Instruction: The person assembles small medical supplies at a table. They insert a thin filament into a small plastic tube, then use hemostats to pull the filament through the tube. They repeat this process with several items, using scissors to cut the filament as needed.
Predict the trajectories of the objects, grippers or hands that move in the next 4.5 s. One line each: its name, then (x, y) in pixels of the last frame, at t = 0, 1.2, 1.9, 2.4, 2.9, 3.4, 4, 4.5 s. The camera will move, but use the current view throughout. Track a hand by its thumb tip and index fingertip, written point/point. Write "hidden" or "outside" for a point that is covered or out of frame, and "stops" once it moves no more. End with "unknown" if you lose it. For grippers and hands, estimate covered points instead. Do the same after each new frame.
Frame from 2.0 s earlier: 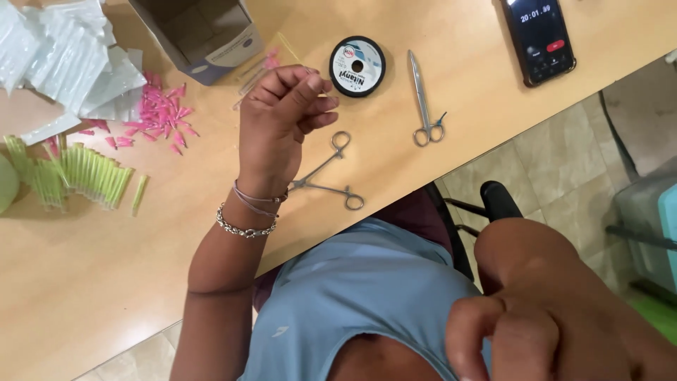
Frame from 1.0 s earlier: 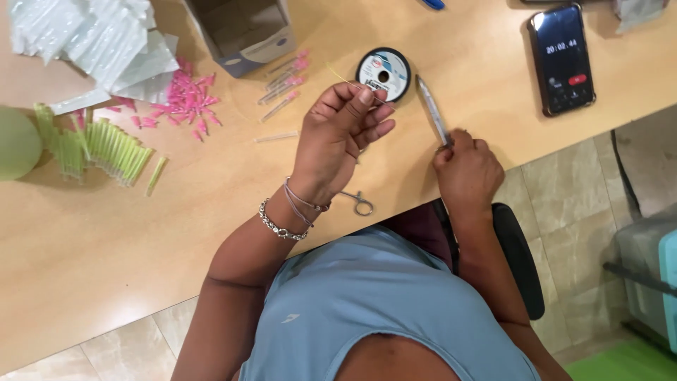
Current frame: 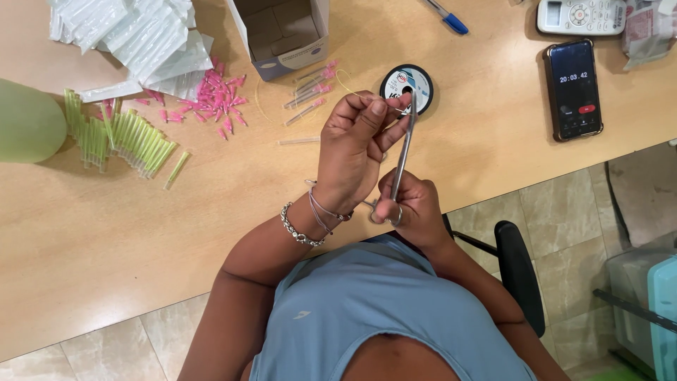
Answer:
steel scissors with blue tie: (403, 159) (417, 145) stops
steel hemostat forceps: (366, 202) (366, 202) (366, 202) (366, 202) (366, 202) (361, 189) (395, 165) (383, 164)
thin yellow filament with needle tip: (383, 102) (365, 142) (373, 142) (374, 141) (362, 137) (351, 122) (362, 127) (376, 135)
left hand: (377, 101)/(376, 102) (365, 152)/(368, 147) (368, 161)/(374, 157) (369, 162)/(375, 158) (361, 153)/(368, 149) (349, 135)/(356, 128) (357, 140)/(356, 125) (368, 156)/(371, 142)
right hand: (376, 214)/(381, 202) (395, 123)/(382, 122) (376, 124)/(374, 128) (378, 121)/(377, 124) (382, 168)/(379, 131) (388, 202)/(382, 176) (436, 238)/(373, 210) (439, 231)/(368, 216)

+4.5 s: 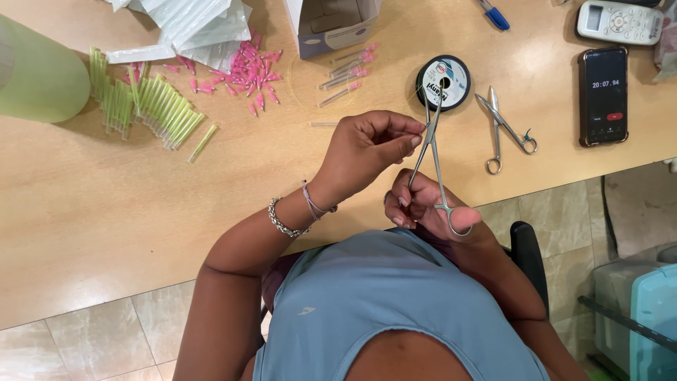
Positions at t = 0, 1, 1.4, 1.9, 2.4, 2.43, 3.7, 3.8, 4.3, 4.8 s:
steel hemostat forceps: (429, 151) (428, 151) (420, 159) (425, 146) (420, 146) (420, 146) (425, 164) stops
thin yellow filament with needle tip: (426, 122) (423, 118) (412, 103) (420, 114) (419, 111) (419, 111) (415, 113) (415, 114) stops
left hand: (416, 142)/(419, 128) (410, 136)/(415, 125) (405, 122)/(406, 110) (405, 131)/(409, 122) (402, 131)/(409, 120) (402, 130)/(409, 120) (398, 130)/(407, 118) (397, 132)/(407, 119) (397, 136)/(409, 122) (399, 136)/(409, 124)
right hand: (486, 222)/(404, 204) (441, 196)/(421, 210) (454, 223)/(392, 208) (479, 200)/(399, 200) (465, 196)/(404, 202) (464, 196)/(404, 202) (424, 227)/(431, 213) (426, 228)/(435, 216) (417, 223)/(433, 220) (415, 219)/(436, 216)

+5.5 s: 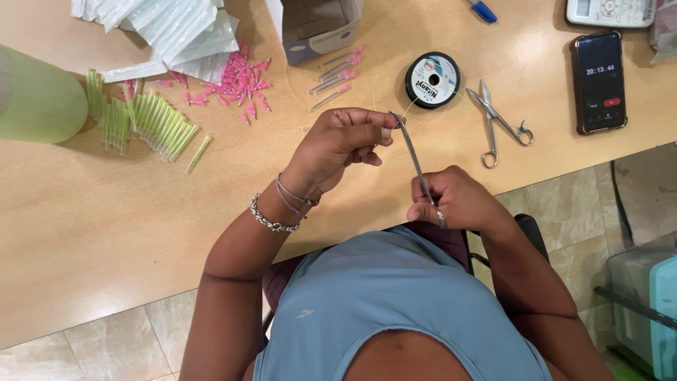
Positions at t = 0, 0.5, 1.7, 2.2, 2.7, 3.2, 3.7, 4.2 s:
steel hemostat forceps: (416, 165) (403, 196) (390, 166) stops
thin yellow filament with needle tip: (403, 116) (360, 124) (391, 166) (359, 161) (374, 159) (400, 161) (404, 163) (410, 177)
left hand: (387, 135)/(397, 122) (344, 131)/(351, 117) (384, 174)/(389, 170) (347, 143)/(345, 112) (363, 185)/(367, 152) (394, 191)/(407, 165) (390, 191)/(402, 161) (401, 197)/(417, 174)
right hand: (405, 217)/(426, 212) (420, 230)/(420, 189) (403, 138)/(401, 145) (370, 173)/(374, 168) (391, 153)/(389, 154) (414, 151)/(411, 150) (424, 151)/(417, 149) (432, 142)/(432, 142)

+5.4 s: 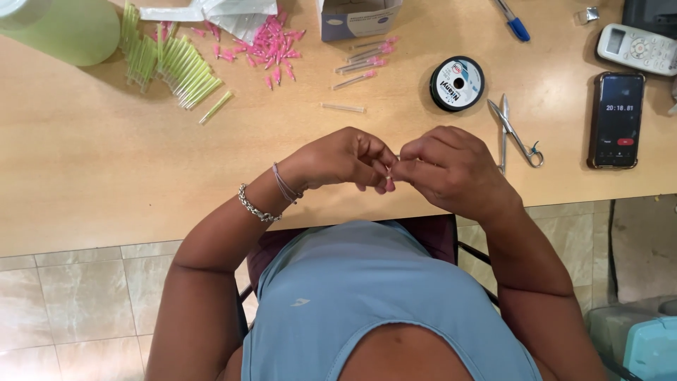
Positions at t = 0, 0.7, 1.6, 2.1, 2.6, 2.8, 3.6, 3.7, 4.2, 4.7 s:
thin yellow filament with needle tip: (395, 162) (399, 152) (364, 157) (366, 164) (392, 132) (397, 131) (390, 136) (390, 136) (391, 143) (397, 142)
clear plastic tube: (344, 107) (344, 107) (344, 107) (344, 107) (352, 107) (356, 112) (377, 137) (378, 138) (380, 143) (381, 142)
left hand: (385, 185)/(399, 173) (387, 148)/(393, 147) (363, 160)/(366, 160) (364, 167)/(366, 166) (359, 118)/(358, 107) (363, 114)/(362, 113) (379, 135)/(386, 133) (380, 135)/(386, 133) (385, 141)/(383, 128) (382, 139)/(383, 139)
right hand: (398, 160)/(403, 169) (412, 152)/(411, 154) (369, 164)/(365, 152) (374, 164)/(371, 165) (399, 132)/(398, 133) (403, 130)/(404, 132) (399, 134)/(400, 137) (398, 135)/(399, 138) (393, 142)/(402, 137) (407, 143)/(415, 136)

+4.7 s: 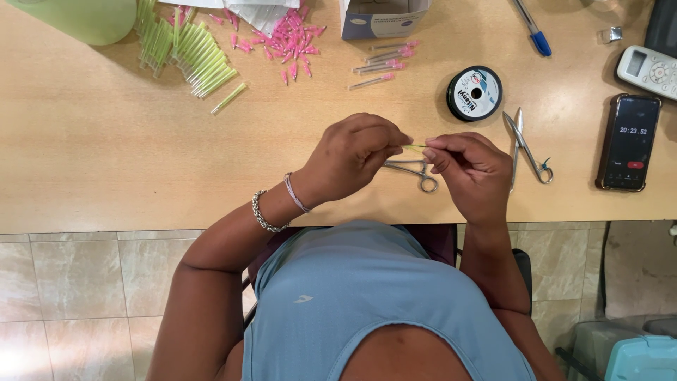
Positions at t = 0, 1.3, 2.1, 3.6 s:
thin yellow filament with needle tip: (417, 147) (408, 157) (373, 156) hidden
clear plastic tube: (403, 146) (389, 153) (364, 160) hidden
left hand: (402, 144)/(404, 143) (400, 161)/(403, 158) (367, 162)/(379, 140) (392, 197)/(373, 96)
right hand: (426, 149)/(435, 142) (412, 158)/(416, 154) (376, 156)/(381, 151) (435, 179)/(427, 101)

